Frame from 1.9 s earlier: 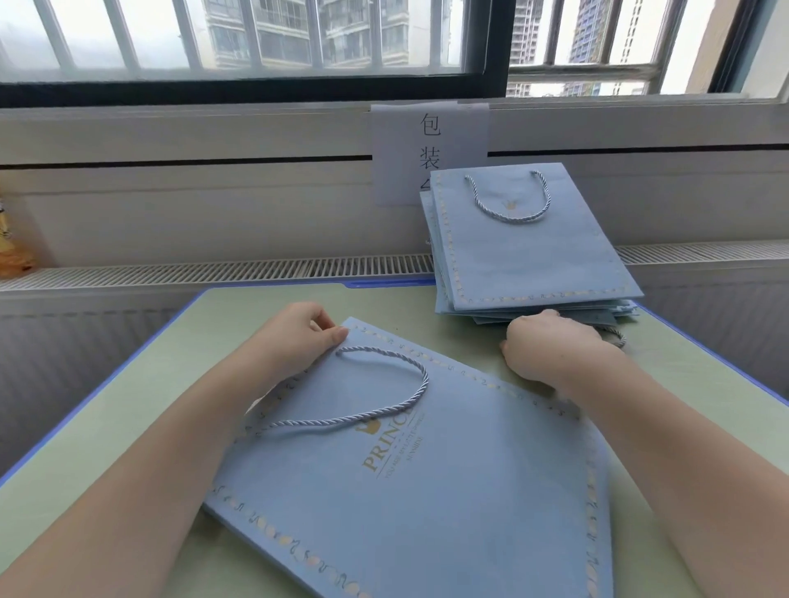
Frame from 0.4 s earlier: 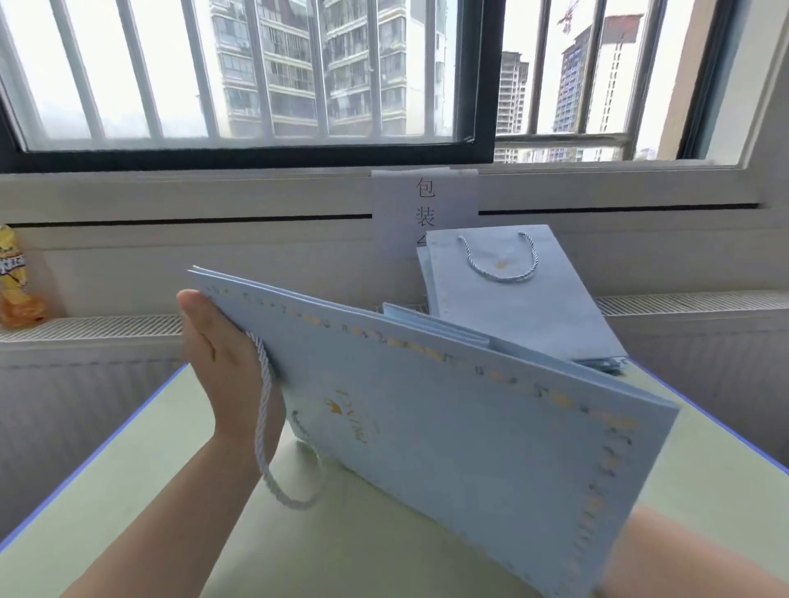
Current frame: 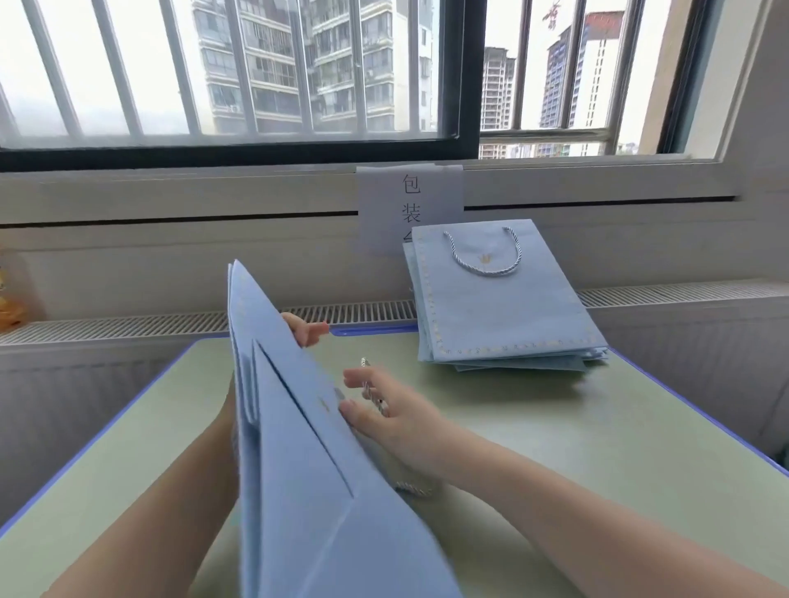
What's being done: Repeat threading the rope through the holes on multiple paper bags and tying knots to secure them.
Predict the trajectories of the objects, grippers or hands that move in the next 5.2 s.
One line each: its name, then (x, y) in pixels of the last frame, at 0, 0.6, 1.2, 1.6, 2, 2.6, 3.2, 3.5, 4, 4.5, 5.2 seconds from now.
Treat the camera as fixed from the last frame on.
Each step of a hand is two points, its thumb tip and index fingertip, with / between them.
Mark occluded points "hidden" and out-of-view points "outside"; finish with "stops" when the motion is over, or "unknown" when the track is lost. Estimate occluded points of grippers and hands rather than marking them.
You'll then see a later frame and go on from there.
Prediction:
light blue paper gift bag: (308, 481) (314, 521) (388, 528) (434, 548) (435, 548) (435, 548) (436, 548) (444, 559) (446, 578) (445, 588) (435, 573)
twisted silver-blue rope handle: (376, 401) (504, 458) (528, 462) (521, 438) (384, 368) (396, 352) (390, 387) (519, 415) (496, 425) (496, 425) (497, 414)
right hand: (337, 399)/(338, 370) (392, 386)/(393, 387) (410, 404)/(400, 380) (414, 344)/(387, 341) (398, 357)/(391, 362) (420, 346)/(406, 348) (405, 370)/(392, 382) (383, 399)/(375, 398) (378, 394)/(369, 400) (379, 390)/(364, 391) (359, 403)/(350, 406)

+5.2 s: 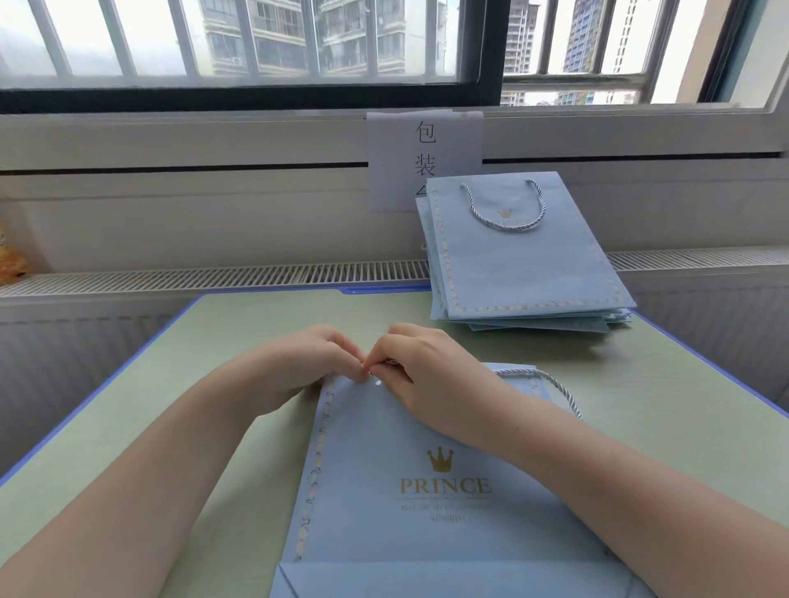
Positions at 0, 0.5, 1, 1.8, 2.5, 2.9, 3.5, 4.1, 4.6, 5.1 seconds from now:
light blue paper gift bag: (450, 528) (452, 532) (469, 557) (459, 544) (460, 534) (458, 524) (462, 567) (460, 582) (462, 583) (440, 561)
twisted silver-blue rope handle: (518, 372) (514, 380) (543, 396) (534, 379) (407, 361) (517, 339) (493, 358) (479, 365) (491, 357) (356, 389)
left hand: (367, 383)/(379, 391) (373, 392)/(376, 398) (387, 404)/(373, 415) (362, 393)/(371, 402) (374, 378)/(394, 375) (370, 336)/(389, 351) (339, 396)/(361, 402) (337, 422)/(345, 441) (353, 417)/(353, 435) (354, 371)/(336, 389)
right hand: (371, 358)/(361, 361) (358, 373)/(354, 376) (374, 360)/(374, 373) (365, 369)/(367, 378) (364, 378)/(378, 347) (363, 350)/(380, 320) (329, 397)/(341, 347) (318, 427)/(328, 386) (324, 409)/(343, 382) (367, 371)/(374, 359)

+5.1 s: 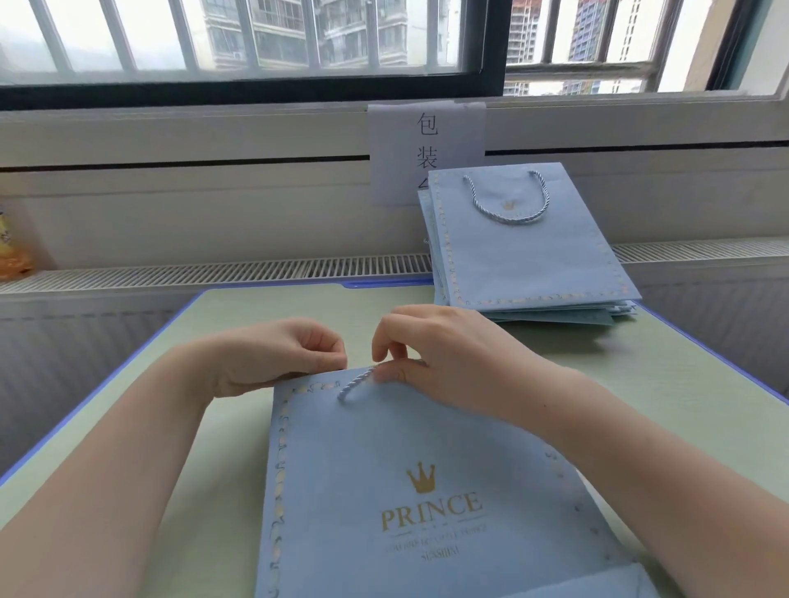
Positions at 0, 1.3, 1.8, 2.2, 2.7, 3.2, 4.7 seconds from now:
light blue paper gift bag: (441, 552) (349, 480) (349, 476) (348, 481) (356, 506) (357, 511) (341, 558)
twisted silver-blue rope handle: (357, 382) (352, 314) (368, 338) (378, 378) (379, 415) (381, 423) (351, 449)
left hand: (356, 364)/(337, 382) (278, 321)/(273, 333) (329, 325)/(346, 334) (371, 329)/(338, 345) (386, 349)/(365, 359) (383, 352)/(371, 360) (370, 337)/(386, 371)
right hand: (368, 364)/(376, 351) (435, 287)/(433, 296) (430, 281)/(424, 290) (408, 297)/(411, 307) (371, 353)/(384, 355) (370, 348)/(393, 352) (364, 362)/(360, 361)

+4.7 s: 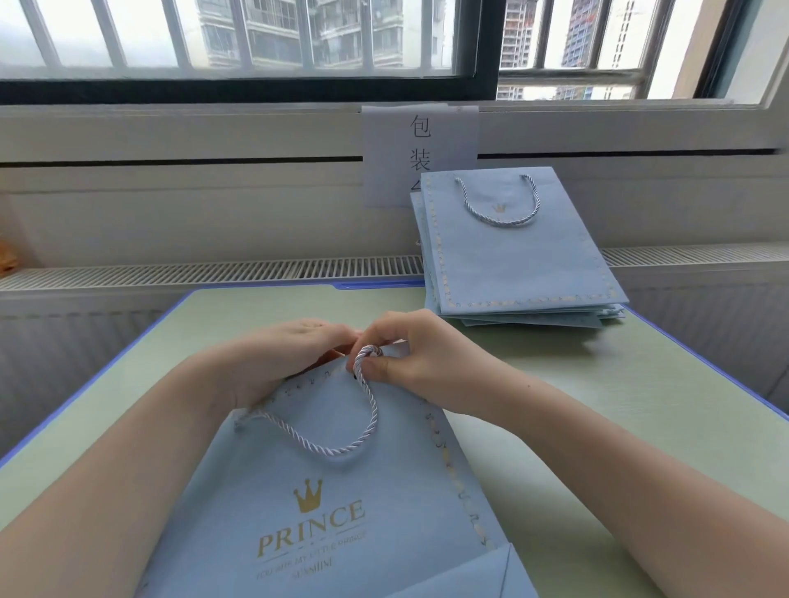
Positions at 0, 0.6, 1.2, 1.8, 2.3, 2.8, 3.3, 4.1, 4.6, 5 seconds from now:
light blue paper gift bag: (327, 561) (328, 565) (334, 566) (376, 516) (393, 442) (415, 404) (398, 303) (494, 218) (407, 235) (380, 213)
twisted silver-blue rope handle: (339, 451) (337, 461) (340, 467) (358, 413) (426, 350) (442, 340) (438, 277) (440, 204) (387, 203) (327, 192)
left hand: (360, 338)/(375, 372) (368, 311)/(350, 373) (381, 327)/(384, 361) (316, 254)/(315, 325) (443, 383)/(418, 370) (453, 337)/(402, 377) (293, 262)/(297, 285) (363, 257)/(363, 262) (354, 236)/(365, 223) (299, 257)/(307, 234)
right hand: (353, 363)/(349, 363) (356, 365)/(351, 364) (357, 367)/(355, 363) (399, 305)/(383, 291) (450, 273)/(439, 269) (497, 236)/(495, 232) (560, 229)/(544, 222) (368, 341)/(388, 323) (525, 273)/(525, 255) (473, 247)/(464, 238)

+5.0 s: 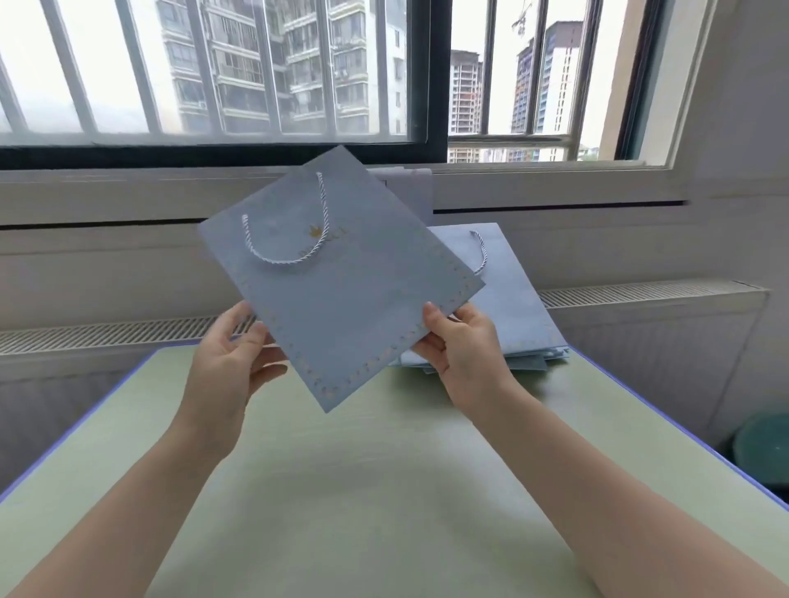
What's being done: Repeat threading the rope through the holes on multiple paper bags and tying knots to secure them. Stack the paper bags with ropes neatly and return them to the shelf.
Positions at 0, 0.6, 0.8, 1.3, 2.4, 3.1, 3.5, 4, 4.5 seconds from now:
light blue paper gift bag: (339, 277) (466, 276) (459, 284) (451, 282) (451, 289) (401, 272) (392, 332) (379, 365) (336, 325)
stack of light blue paper bags: (499, 296) (499, 296) (499, 296) (471, 349) (471, 349) (412, 266) (376, 297) (350, 329) (298, 334)
left hand: (263, 321)/(272, 298) (409, 305)/(361, 312) (432, 317)/(398, 317) (429, 307)/(411, 320) (414, 308)/(418, 323) (353, 349)/(356, 303) (252, 361)/(281, 286) (300, 409)/(301, 340) (254, 367)/(277, 358)
right hand: (424, 305)/(416, 297) (496, 312)/(553, 307) (530, 309)/(562, 302) (533, 303)/(530, 336) (549, 289)/(511, 325) (482, 308)/(450, 289) (471, 369)/(434, 324) (449, 399)/(419, 337) (421, 320)/(392, 323)

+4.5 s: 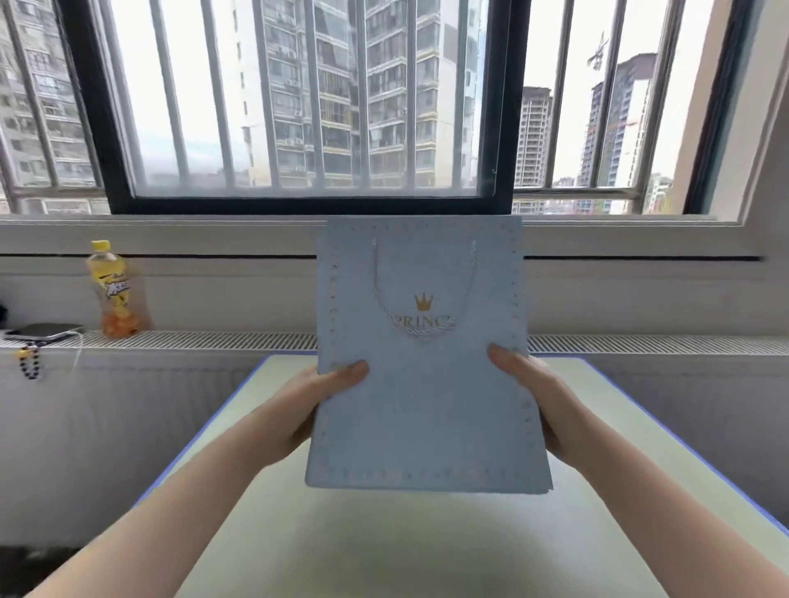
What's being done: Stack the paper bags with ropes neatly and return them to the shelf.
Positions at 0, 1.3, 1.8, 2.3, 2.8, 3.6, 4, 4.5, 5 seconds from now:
light blue paper gift bag: (425, 351) (51, 515) outside hidden hidden hidden hidden hidden hidden
stack of light blue paper bags: (425, 355) (71, 534) outside hidden hidden hidden hidden hidden hidden
left hand: (373, 374)/(380, 370) outside unknown
right hand: (487, 353)/(463, 353) (156, 436)/(159, 470) (79, 370)/(79, 422) unknown

